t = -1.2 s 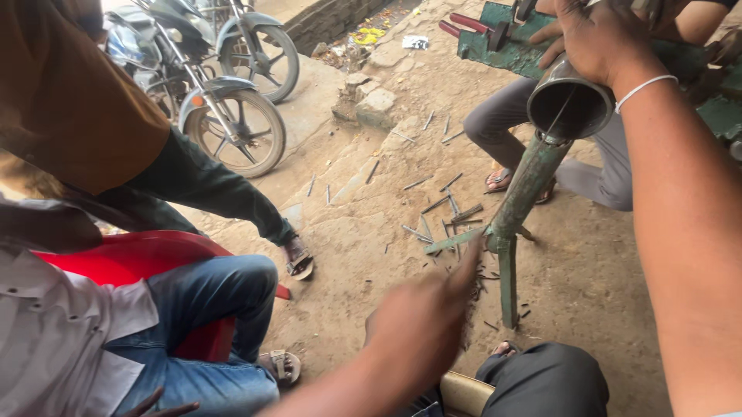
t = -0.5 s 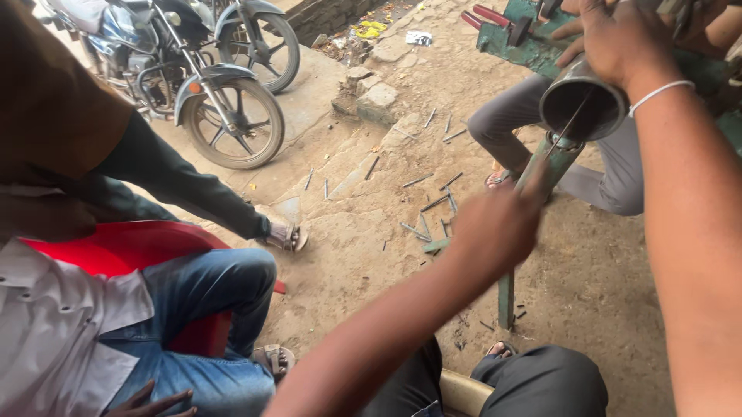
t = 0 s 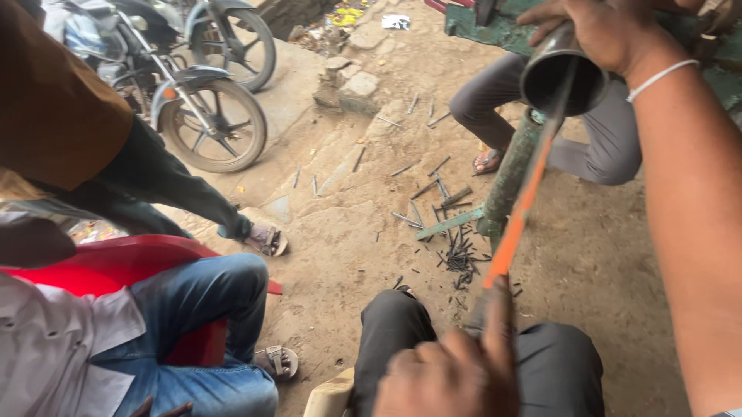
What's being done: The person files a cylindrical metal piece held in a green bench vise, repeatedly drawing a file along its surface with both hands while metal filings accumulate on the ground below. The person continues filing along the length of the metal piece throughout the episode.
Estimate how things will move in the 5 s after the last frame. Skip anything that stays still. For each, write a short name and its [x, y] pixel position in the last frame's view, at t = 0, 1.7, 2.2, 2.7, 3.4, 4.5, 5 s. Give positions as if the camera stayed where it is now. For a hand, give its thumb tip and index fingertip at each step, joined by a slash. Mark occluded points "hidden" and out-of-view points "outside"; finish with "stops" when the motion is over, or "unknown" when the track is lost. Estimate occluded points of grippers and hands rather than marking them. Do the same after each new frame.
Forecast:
long thin orange file blade: [529, 195] [556, 74] [515, 139] [498, 158] [525, 115] [475, 183] [464, 180]
left hand: [472, 324]/[494, 264] [544, 112]/[550, 76] [473, 239]/[484, 185] [450, 247]/[472, 179] [487, 190]/[500, 134] [405, 318]/[422, 247] [383, 296]/[403, 235]

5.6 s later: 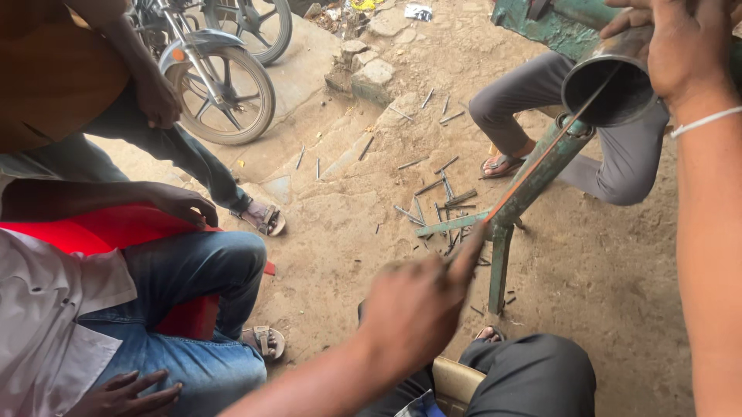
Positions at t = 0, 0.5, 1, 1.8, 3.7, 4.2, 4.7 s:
long thin orange file blade: [531, 169] [573, 115] [580, 105] [505, 207] hidden [529, 175] [539, 151]
left hand: [450, 275]/[476, 215] [525, 189]/[542, 133] [535, 169]/[558, 114] [403, 349]/[429, 288] [584, 120]/[598, 82] [438, 295]/[464, 236] [583, 118]/[599, 75]
right hand: outside outside/[585, 15] outside outside/[580, 15] unknown

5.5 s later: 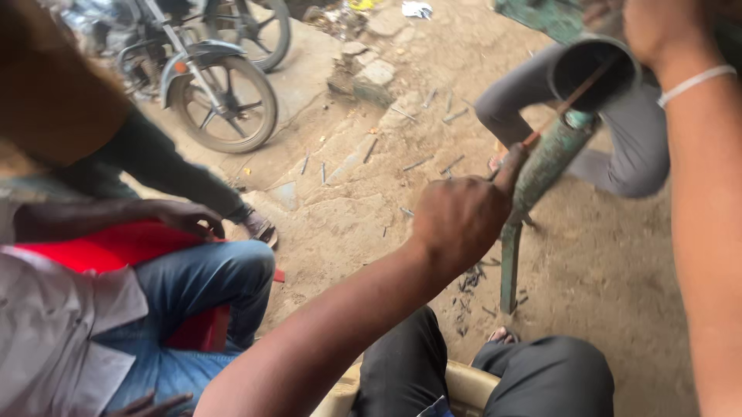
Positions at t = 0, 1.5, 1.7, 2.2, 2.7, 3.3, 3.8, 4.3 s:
long thin orange file blade: [556, 115] [570, 125] [559, 137] [528, 169] [547, 147] [569, 121] [562, 129] [604, 75]
left hand: [502, 198]/[518, 146] [521, 213]/[541, 146] [608, 99]/[606, 79] [436, 299]/[463, 230] [594, 110]/[601, 69] [515, 210]/[530, 154] [494, 220]/[522, 155] [577, 126]/[586, 96]

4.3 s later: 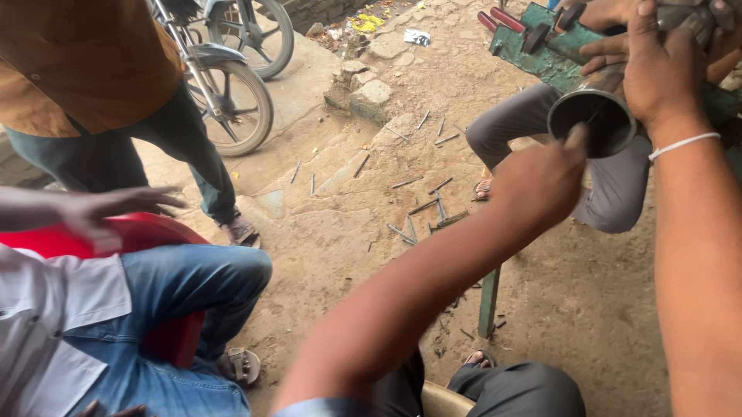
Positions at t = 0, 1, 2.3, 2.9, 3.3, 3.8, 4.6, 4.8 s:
long thin orange file blade: [588, 123] [512, 225] [539, 214] [587, 136] [554, 207] [586, 127] [582, 129] [533, 193]
left hand: [561, 167]/[571, 140] [411, 365]/[433, 300] [461, 331]/[480, 267] [564, 192]/[572, 147] [490, 296]/[511, 240] [562, 178]/[569, 139] [557, 176]/[570, 135] [455, 283]/[490, 218]
right hand: [651, 9]/[605, 29] [638, 19]/[602, 32] [641, 21]/[602, 39] [648, 24]/[603, 43] [604, 32]/[589, 44] [618, 25]/[586, 42] [633, 25]/[593, 51] [635, 30]/[592, 50]

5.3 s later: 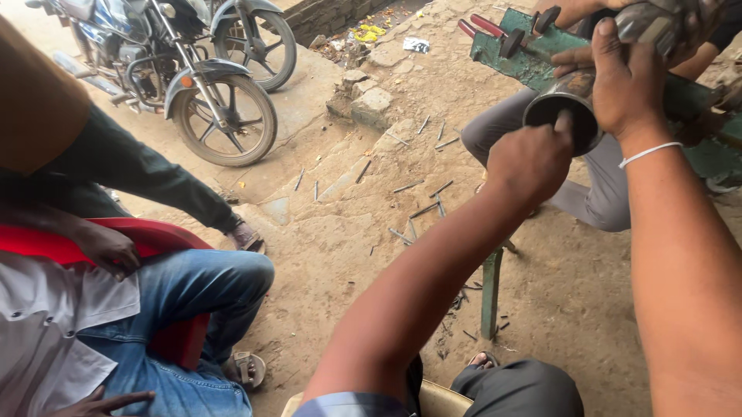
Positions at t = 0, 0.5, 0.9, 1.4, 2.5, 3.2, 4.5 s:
long thin orange file blade: [502, 195] [492, 204] [489, 203] [486, 202] [477, 197] [475, 204] hidden
left hand: [553, 144]/[559, 117] [401, 316]/[432, 252] [551, 152]/[557, 118] [387, 330]/[415, 275] [358, 315]/[395, 261] [368, 322]/[395, 264] [565, 150]/[572, 104]
right hand: [610, 26]/[565, 60] [584, 8]/[560, 28] [587, 5]/[557, 37] [587, 13]/[558, 31] [564, 57]/[545, 49] [572, 31]/[545, 47] [582, 25]/[552, 41]

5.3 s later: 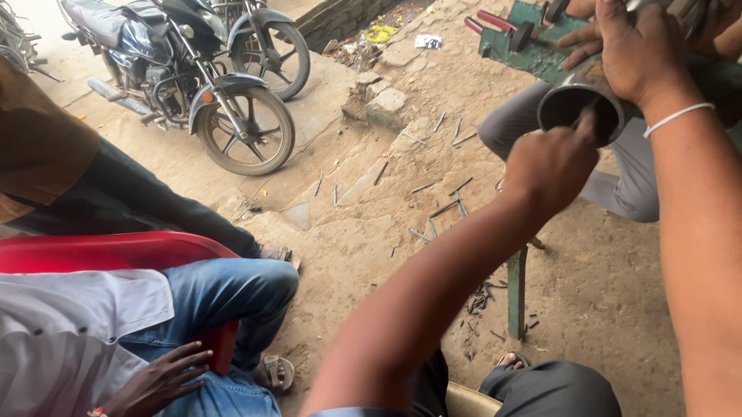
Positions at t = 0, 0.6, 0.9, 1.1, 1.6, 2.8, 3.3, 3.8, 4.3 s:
long thin orange file blade: hidden [542, 182] [560, 153] [571, 136] [564, 143] [573, 114] [531, 163] [571, 125] [544, 156]
left hand: [583, 154]/[582, 108] [491, 276]/[503, 220] [585, 137]/[589, 108] [539, 204]/[548, 157] [531, 220]/[535, 170] [556, 163]/[561, 122] [479, 238]/[507, 174] [548, 175]/[560, 130] [490, 235]/[513, 177]
right hand: outside/[581, 13] outside/[586, 12] outside/[579, 18] outside/[578, 15] outside/[582, 19] outside/[574, 12] outside/[576, 2] outside/[578, 20] [591, 3]/[577, 7]

